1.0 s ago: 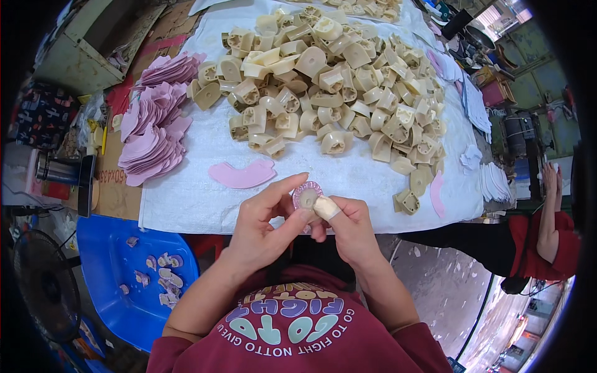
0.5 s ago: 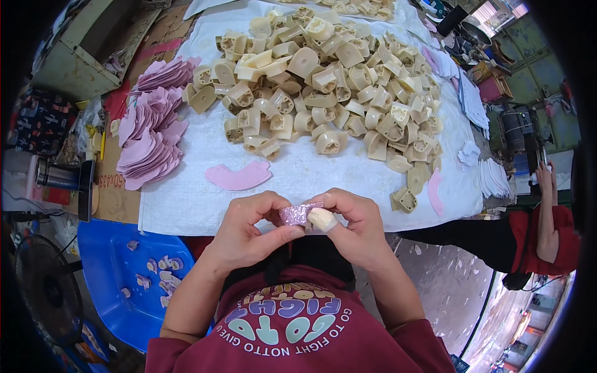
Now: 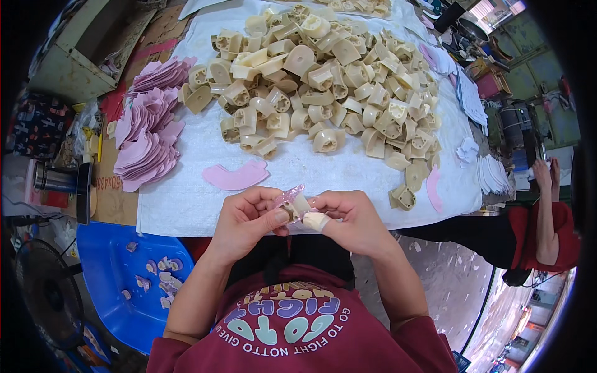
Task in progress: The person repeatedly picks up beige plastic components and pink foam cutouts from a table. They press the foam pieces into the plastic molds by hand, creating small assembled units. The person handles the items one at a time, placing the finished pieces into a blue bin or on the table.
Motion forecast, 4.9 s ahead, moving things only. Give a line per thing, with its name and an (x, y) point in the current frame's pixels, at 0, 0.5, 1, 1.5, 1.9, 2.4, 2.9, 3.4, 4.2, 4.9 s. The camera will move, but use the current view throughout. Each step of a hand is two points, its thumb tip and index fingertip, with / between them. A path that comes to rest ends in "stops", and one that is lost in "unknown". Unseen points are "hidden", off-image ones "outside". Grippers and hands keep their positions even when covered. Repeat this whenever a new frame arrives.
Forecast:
heel block covered in pink glitter: (294, 203) (288, 218) (160, 270) hidden hidden hidden hidden hidden hidden hidden
curved pink glitter cutout: (236, 177) (236, 177) (221, 178) (228, 178) (278, 159) (261, 190) (322, 146) (307, 140) (280, 158) (271, 195)
curved pink cutout: hidden hidden hidden (221, 177) (236, 181) (229, 179) stops
beige plastic heel block: (326, 140) (326, 140) (326, 140) (326, 140) (326, 140) (326, 140) (334, 177) (339, 179) (295, 197) (303, 218)
beige plastic heel block: hidden hidden hidden hidden hidden hidden (338, 167) (340, 166) (322, 158) (301, 150)
left hand: (284, 213)/(287, 199) (294, 232)/(294, 214) (168, 270)/(158, 264) (240, 212)/(237, 197) (239, 215)/(234, 196) (256, 184)/(270, 179) (317, 138)/(331, 131) (311, 133)/(323, 122) (275, 154)/(300, 153) (259, 188)/(280, 175)
right hand: (311, 217)/(304, 211) (304, 213)/(296, 211) (239, 183)/(239, 172) (250, 180)/(252, 179) (298, 174)/(296, 175) (318, 156)/(327, 138) (336, 197)/(342, 182) (341, 195)/(345, 174) (304, 205)/(304, 181) (310, 227)/(320, 200)

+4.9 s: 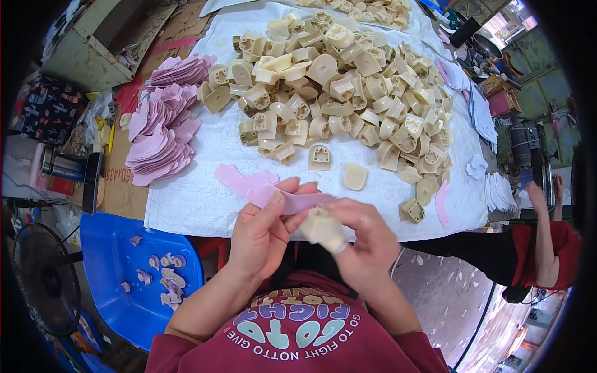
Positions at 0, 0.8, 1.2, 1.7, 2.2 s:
curved pink glitter cutout: (289, 200) (299, 205) (302, 207) (300, 229) (297, 242)
beige plastic heel block: (319, 226) (312, 223) (314, 217) (316, 221) (309, 238)
left hand: (276, 193)/(297, 181) (289, 211)/(308, 195) (290, 213)/(306, 204) (299, 219)/(305, 210) (301, 236)/(313, 208)
right hand: (324, 234)/(336, 209) (320, 231)/(331, 221) (326, 231)/(329, 215) (331, 230)/(327, 216) (318, 242)/(318, 229)

